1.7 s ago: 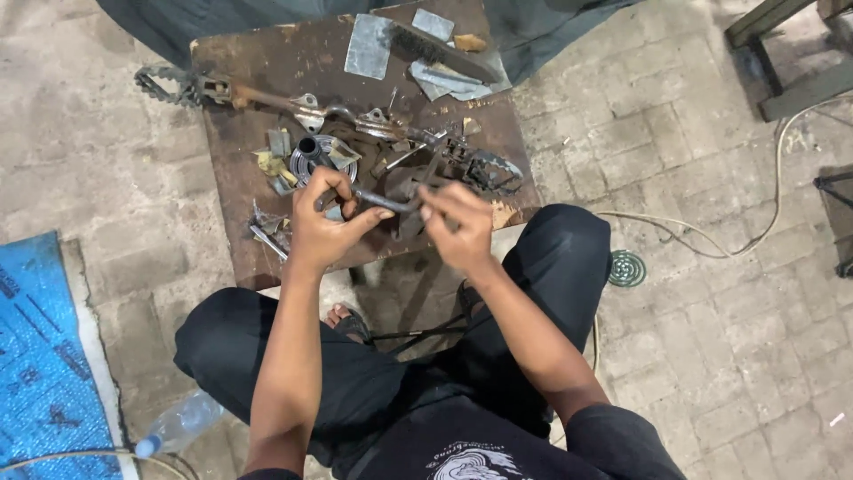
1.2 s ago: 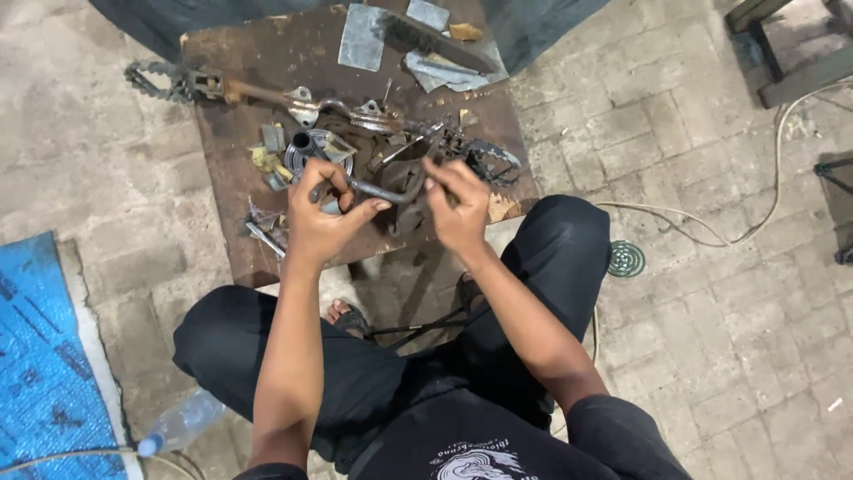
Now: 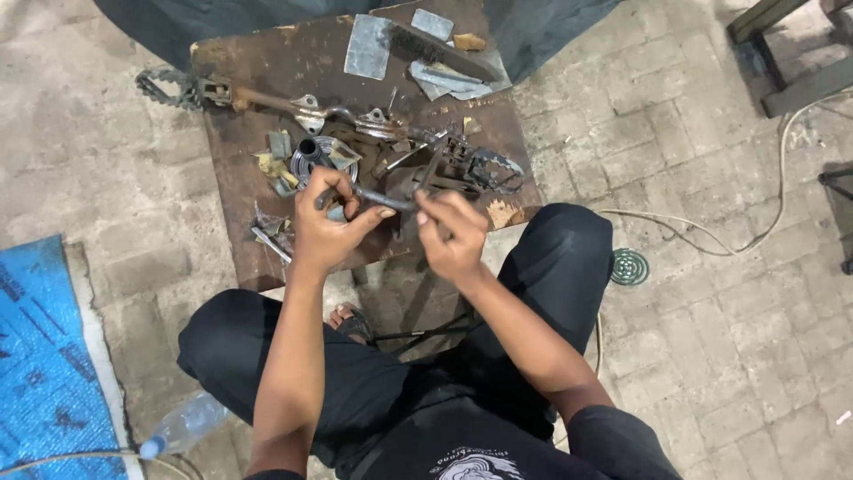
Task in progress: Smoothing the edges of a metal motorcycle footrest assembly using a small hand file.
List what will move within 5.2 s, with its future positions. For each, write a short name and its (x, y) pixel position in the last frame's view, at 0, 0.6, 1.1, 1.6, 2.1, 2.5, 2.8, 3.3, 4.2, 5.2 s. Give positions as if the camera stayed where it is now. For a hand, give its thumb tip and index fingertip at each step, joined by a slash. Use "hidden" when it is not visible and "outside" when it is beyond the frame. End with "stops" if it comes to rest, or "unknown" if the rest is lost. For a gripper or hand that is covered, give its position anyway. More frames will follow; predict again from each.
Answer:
small dark hand file: (429, 208) (428, 203) (433, 203) (434, 190) (429, 206) (435, 196) (432, 202) (436, 193) stops
right hand: (420, 209)/(415, 195) (419, 205)/(413, 189) (424, 201)/(419, 188) (427, 190)/(420, 175) (420, 207)/(416, 192) (424, 194)/(419, 182) (420, 203)/(419, 188) (427, 191)/(426, 171) (433, 190)/(427, 171) (435, 195)/(427, 183)

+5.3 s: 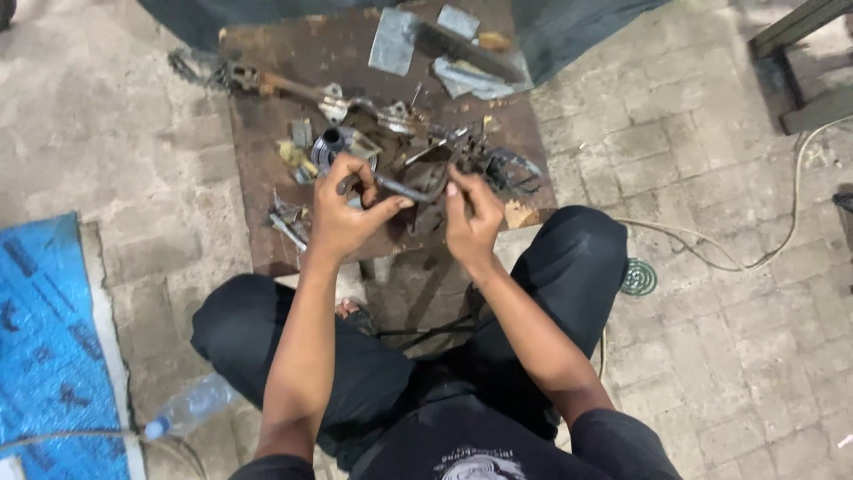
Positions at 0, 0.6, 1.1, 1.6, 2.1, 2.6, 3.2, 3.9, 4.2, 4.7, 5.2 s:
small dark hand file: (458, 184) (456, 194) (458, 189) (451, 206) (454, 193) (449, 206) (451, 200) stops
right hand: (457, 183)/(446, 171) (451, 193)/(442, 180) (455, 186)/(444, 174) (444, 204)/(437, 192) (449, 191)/(440, 179) (442, 202)/(434, 195) (450, 197)/(433, 189) (449, 201)/(437, 193) (450, 198)/(434, 190) (452, 196)/(439, 187) (450, 195)/(439, 184)

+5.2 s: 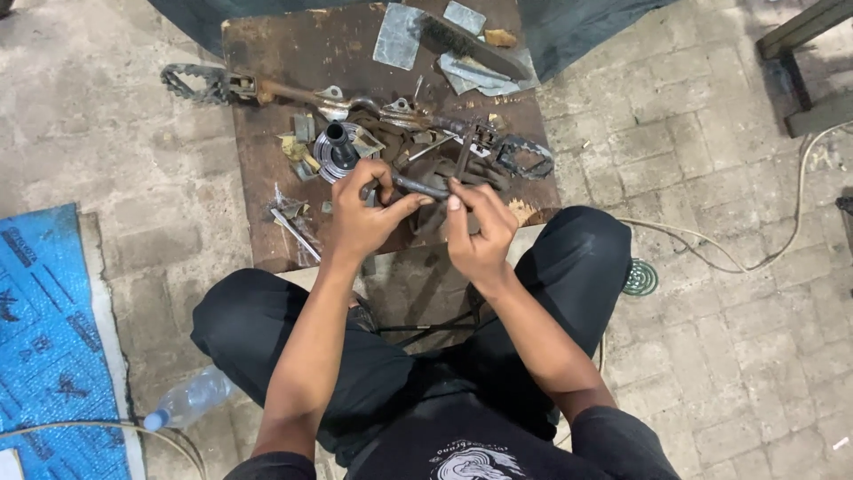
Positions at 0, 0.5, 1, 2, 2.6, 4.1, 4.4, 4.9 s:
small dark hand file: (460, 197) (460, 200) (460, 201) (466, 195) (471, 193) (476, 185) (474, 189) (472, 190)
right hand: (456, 193)/(444, 182) (460, 198)/(445, 190) (459, 200)/(446, 190) (466, 195)/(452, 181) (470, 195)/(458, 179) (472, 184)/(466, 173) stops

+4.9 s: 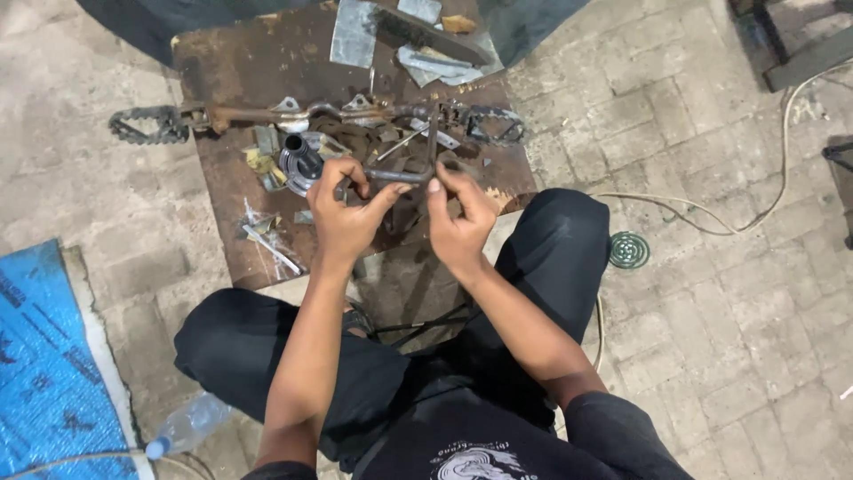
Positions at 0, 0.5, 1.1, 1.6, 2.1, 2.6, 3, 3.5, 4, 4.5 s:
small dark hand file: (443, 181) (442, 182) (441, 184) (440, 184) (436, 193) (445, 179) (447, 177) (444, 185) (428, 201) (433, 183)
left hand: (403, 180)/(361, 187) (402, 179)/(361, 184) (403, 178)/(364, 183) (401, 179)/(363, 187) (403, 177)/(362, 181) (405, 179)/(363, 180) (403, 180)/(363, 183) (403, 188)/(361, 197) (383, 201)/(335, 207) (372, 212)/(317, 206)
right hand: (436, 178)/(432, 169) (437, 179)/(440, 171) (438, 179)/(437, 176) (435, 178)/(437, 177) (431, 186)/(428, 187) (440, 184)/(441, 172) (441, 181)/(436, 172) (444, 186)/(433, 178) (428, 197)/(419, 193) (435, 179)/(421, 176)

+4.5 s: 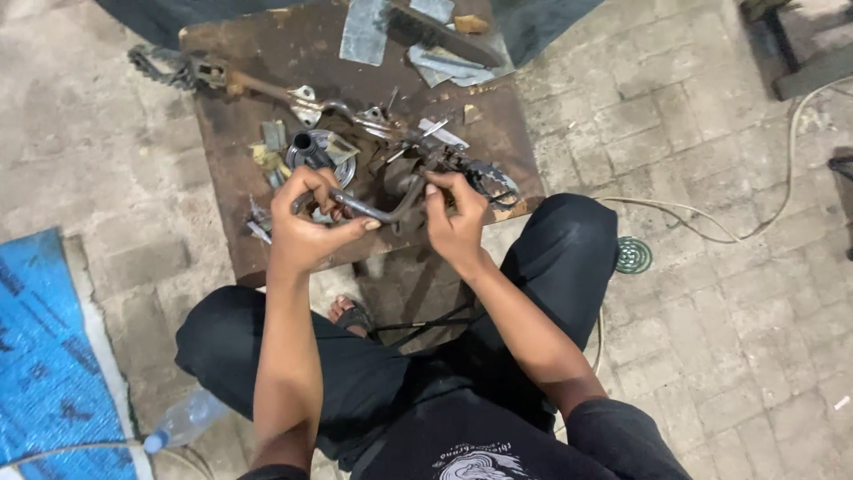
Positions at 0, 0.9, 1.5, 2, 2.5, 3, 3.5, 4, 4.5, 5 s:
small dark hand file: (435, 185) (424, 207) (415, 219) (431, 192) (423, 202) (423, 208) (435, 184) (429, 197) stops
right hand: (436, 182)/(422, 179) (416, 203)/(414, 202) (405, 214)/(399, 212) (424, 189)/(419, 187) (416, 201)/(412, 196) (420, 204)/(412, 201) (434, 183)/(423, 177) (425, 196)/(419, 191) (433, 188)/(427, 180) (430, 191)/(423, 184)

